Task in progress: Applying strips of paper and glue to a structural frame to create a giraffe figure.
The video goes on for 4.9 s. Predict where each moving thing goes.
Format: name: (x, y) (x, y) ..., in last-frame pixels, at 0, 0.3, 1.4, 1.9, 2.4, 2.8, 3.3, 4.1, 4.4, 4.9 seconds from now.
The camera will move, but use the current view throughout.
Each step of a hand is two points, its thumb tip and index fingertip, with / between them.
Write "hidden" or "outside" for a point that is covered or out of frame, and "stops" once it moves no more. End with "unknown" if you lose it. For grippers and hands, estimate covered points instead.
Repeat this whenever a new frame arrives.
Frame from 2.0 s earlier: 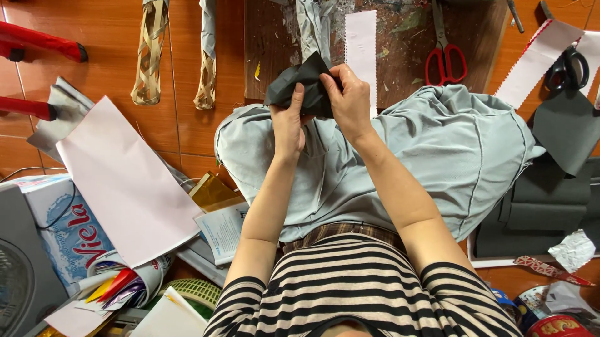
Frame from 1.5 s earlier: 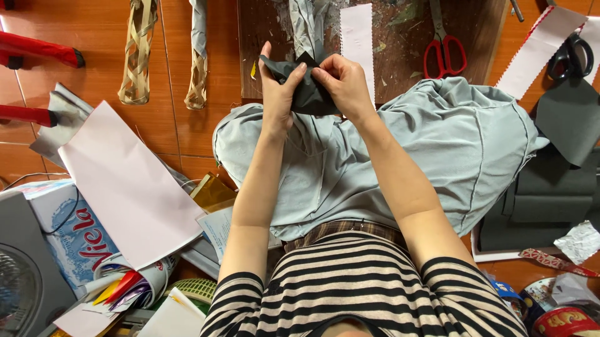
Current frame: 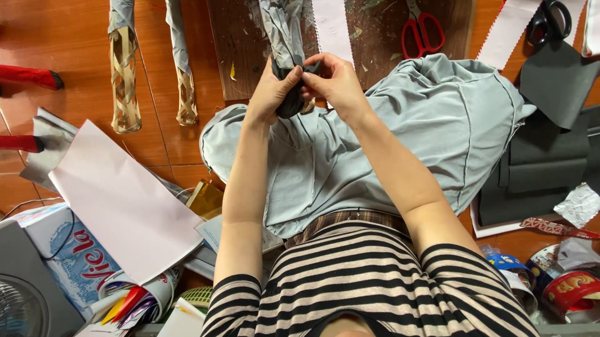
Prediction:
black paper piece: (292, 92) (295, 94) (336, 135) (353, 141) (327, 133) (324, 142) (343, 172) (331, 158) (326, 152) (334, 156)
paper-covered bamboo giraffe frame: (283, 30) (283, 37) (277, 81) stops
left hand: (298, 68)/(293, 52) (290, 70)/(281, 49) (306, 140)/(310, 135) (325, 160)/(330, 143) (332, 153)/(328, 130) (320, 137)/(325, 126) (314, 172)/(305, 118) (300, 147)/(298, 145) (289, 144)/(287, 143) (307, 160)/(299, 140)
right hand: (304, 74)/(304, 65) (318, 94)/(315, 75) (374, 149)/(381, 139) (381, 131)/(421, 98) (361, 148)/(372, 121) (367, 144)/(368, 120) (358, 170)/(356, 160) (364, 148)/(362, 121) (370, 172)/(369, 105) (361, 137)/(361, 121)

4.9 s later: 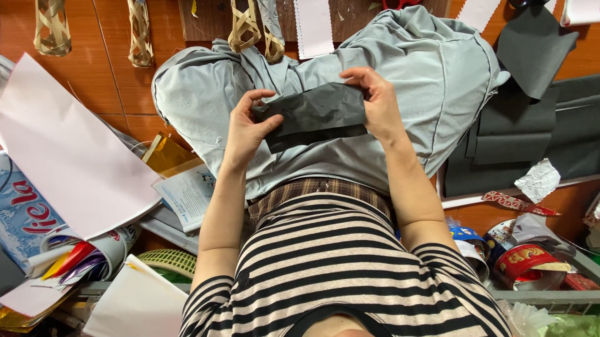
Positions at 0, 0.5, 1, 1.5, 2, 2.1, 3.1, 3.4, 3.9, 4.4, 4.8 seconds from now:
black paper piece: (312, 115) (316, 116) (308, 114) (285, 101) (244, 43) (241, 44) (228, 34) (225, 30) (237, 19) (252, 32) (260, 30)
paper-covered bamboo giraffe frame: (244, 22) (244, 22) (244, 22) (244, 22) (244, 22) (244, 22) outside outside outside outside outside
left hand: (282, 118)/(274, 96) (283, 124)/(280, 115) (274, 111)/(273, 107) (250, 80)/(249, 77) (209, 70)/(219, 65) (221, 70)/(236, 61) (230, 43)/(245, 35) (247, 59)/(252, 42) (238, 19)/(230, 13) outside (271, 11)/outside
right hand: (342, 95)/(343, 77) (358, 79)/(355, 73) (336, 88)/(340, 82) (314, 84)/(317, 81) (294, 52)/(294, 49) (289, 52)/(289, 49) (278, 72)/(274, 60) (266, 33)/(273, 26) (261, 20)/(268, 18) (257, 10)/outside (300, 3)/outside

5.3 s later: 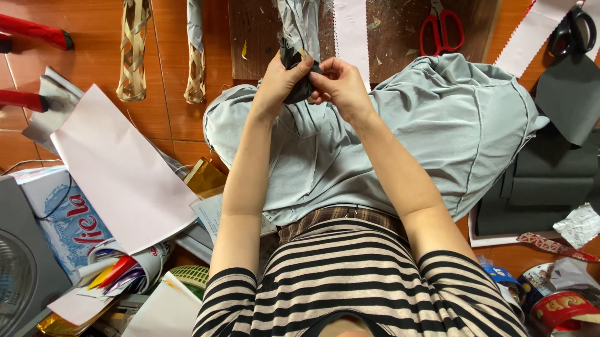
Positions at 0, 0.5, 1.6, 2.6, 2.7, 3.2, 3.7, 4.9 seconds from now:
black paper piece: (298, 80) (297, 78) (296, 59) stops
red paper strip with white back: hidden hidden outside outside outside (582, 191) (437, 174) hidden
stack of long white-backed paper strips: hidden hidden outside outside outside (578, 183) (436, 176) (397, 146)
paper-covered bamboo giraffe frame: (299, 23) outside outside outside stops
left hand: (309, 59)/(304, 53) (307, 58)/(310, 55) (303, 49)/(305, 14) (256, 9)/outside (309, 30)/(313, 10) (476, 194)/(561, 168) (381, 118)/(384, 109) (335, 152)/(338, 138)
right hand: (313, 73)/(318, 72) (308, 65)/(306, 61) outside outside outside (544, 255)/(586, 253) (507, 249)/(503, 222) unknown

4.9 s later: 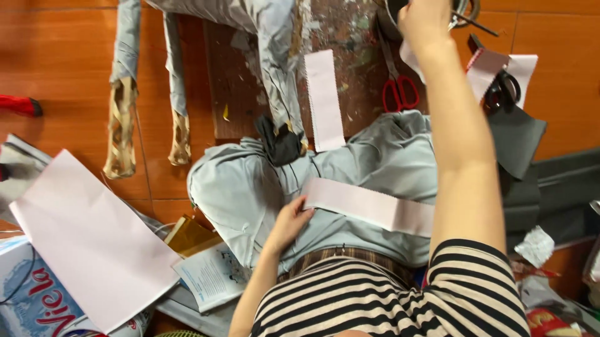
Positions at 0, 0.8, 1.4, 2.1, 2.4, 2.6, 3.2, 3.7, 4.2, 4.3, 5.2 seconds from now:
black paper piece: (278, 142) (278, 142) (278, 142) (278, 142) (278, 142) (278, 142) hidden hidden (291, 141) stops
red paper strip with white back: hidden (417, 82) (338, 117) (348, 121) (348, 123) (351, 121) (351, 120) (340, 109) (341, 103) stops
paper-covered bamboo giraffe frame: (248, 19) (248, 19) (248, 19) (248, 19) (248, 19) (248, 19) (281, 82) stops
left hand: (313, 212)/(314, 197) (301, 237)/(305, 233) (251, 131)/(256, 128) (253, 126)/(260, 126) (264, 125)/(256, 117) (265, 130)/(268, 118) (291, 131)/(282, 115) (294, 130)/(285, 116) (295, 123)/(285, 110) (294, 124)/(286, 112) (293, 121)/(289, 114)

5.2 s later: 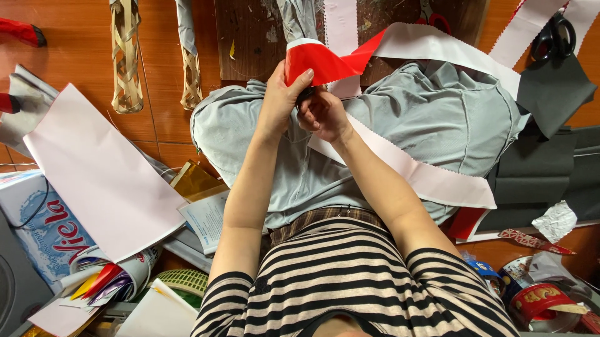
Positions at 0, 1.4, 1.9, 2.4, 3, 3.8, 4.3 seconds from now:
black paper piece: (306, 96) hidden hidden (302, 108) hidden hidden hidden
red paper strip with white back: (368, 51) (364, 50) (350, 63) (250, 77) (360, 30) (351, 2) (298, 54)
paper-covered bamboo giraffe frame: (298, 19) (297, 18) (292, 19) (299, 16) outside outside outside
left hand: (308, 70)/(305, 61) (310, 76)/(305, 67) (285, 64)/(289, 46) (199, 66)/(151, 61) (325, 71)/(324, 41) (290, 78)/(277, 53) (284, 79)/(224, 37)
right hand: (317, 85)/(306, 109) (316, 75)/(314, 64) (284, 44)/(282, 65) (294, 55)/(284, 44) (303, 61)/(318, 51) (275, 38)/(274, 56) (277, 29)/(264, 31)

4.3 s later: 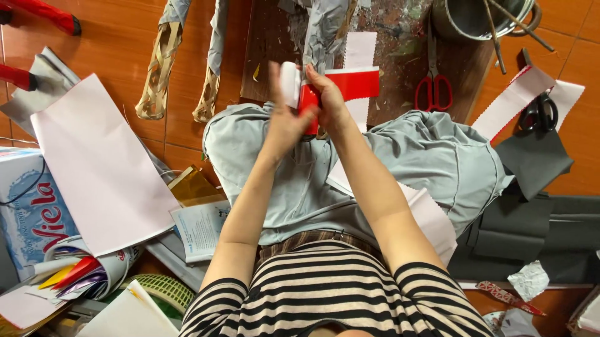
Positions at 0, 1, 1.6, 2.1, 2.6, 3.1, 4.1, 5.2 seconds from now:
black paper piece: hidden hidden (303, 133) (298, 130) (297, 128) (297, 126) (317, 121) (310, 130)
red paper strip with white back: (328, 89) (330, 77) (312, 87) (304, 92) (304, 91) (305, 87) (313, 76) (295, 63)
paper-covered bamboo giraffe frame: (323, 30) (316, 22) (322, 21) (320, 23) (320, 19) (320, 16) (333, 10) (329, 15)
left hand: (314, 108)/(270, 64) (317, 80)/(299, 59) (320, 88)/(297, 58) (302, 105)/(279, 65) (292, 81)/(288, 64) (292, 81)/(294, 74) (291, 68)/(290, 50) (297, 62)/(308, 64)
right hand: (312, 66)/(299, 66) (330, 80)/(326, 89) (303, 52)/(299, 63) (303, 48)/(301, 52) (300, 53)/(317, 39) (304, 52)/(321, 38) (320, 57)/(322, 48) (306, 78)/(328, 54)

